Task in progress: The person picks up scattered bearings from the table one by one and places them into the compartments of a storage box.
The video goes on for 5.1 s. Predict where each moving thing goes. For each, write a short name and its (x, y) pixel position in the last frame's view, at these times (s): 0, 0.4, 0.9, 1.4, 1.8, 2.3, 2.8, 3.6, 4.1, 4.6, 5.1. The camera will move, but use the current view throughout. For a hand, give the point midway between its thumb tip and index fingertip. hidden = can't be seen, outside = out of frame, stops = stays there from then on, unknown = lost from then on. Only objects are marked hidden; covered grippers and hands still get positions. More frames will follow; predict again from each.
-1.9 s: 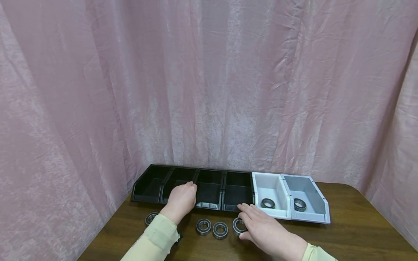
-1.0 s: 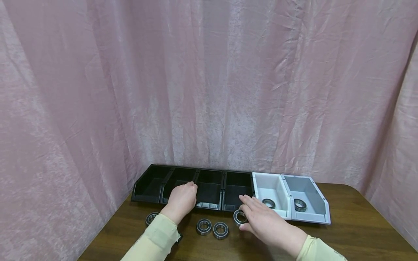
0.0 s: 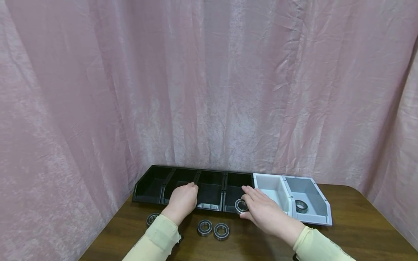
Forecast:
steel ball bearing: (242, 206) (243, 200) (243, 195) (242, 192) (241, 190) (240, 188) (238, 189) (237, 192) (237, 193) (237, 195) (238, 197)
right hand: (240, 205) (240, 200) (241, 195) (240, 193) (239, 191) (238, 190) (236, 189) (235, 192) (235, 193) (236, 196) (236, 199)

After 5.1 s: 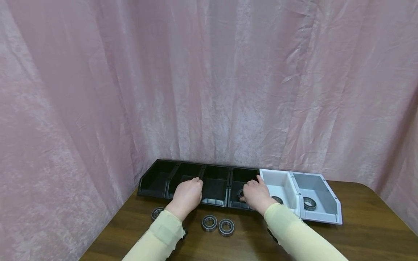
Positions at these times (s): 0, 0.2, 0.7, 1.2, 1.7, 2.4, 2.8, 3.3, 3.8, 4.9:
right hand: (242, 196) (242, 197) (242, 200) (242, 199) (242, 199) (241, 188) (245, 189) (250, 192) (253, 196) (254, 198)

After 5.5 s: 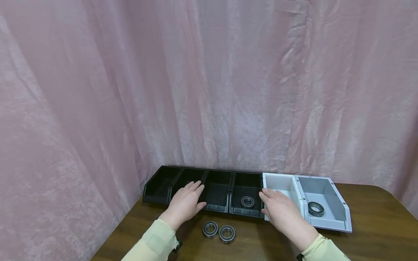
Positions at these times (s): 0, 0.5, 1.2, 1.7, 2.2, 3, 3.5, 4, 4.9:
left hand: (203, 194) (217, 204) (226, 219) (231, 226) (231, 230) (228, 235) stops

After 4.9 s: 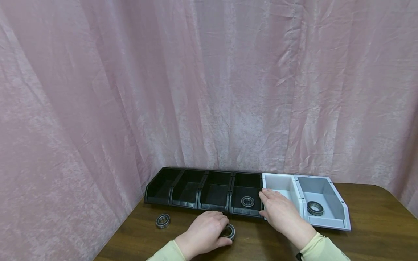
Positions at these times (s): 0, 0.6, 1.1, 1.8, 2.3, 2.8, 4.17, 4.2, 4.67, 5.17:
steel ball bearing: (227, 231) (223, 218) (219, 210) (214, 197) stops
left hand: (228, 233) (224, 217) (219, 208) (214, 197) stops

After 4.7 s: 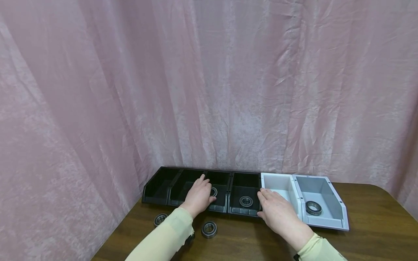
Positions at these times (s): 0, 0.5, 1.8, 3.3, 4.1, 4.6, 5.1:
left hand: (211, 192) (211, 194) (212, 198) (213, 197) (213, 189) (218, 193) (219, 200)

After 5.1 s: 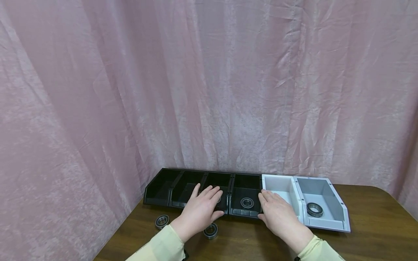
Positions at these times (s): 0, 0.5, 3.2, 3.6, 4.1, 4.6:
left hand: (220, 201) (221, 207) (216, 234) (215, 235) stops

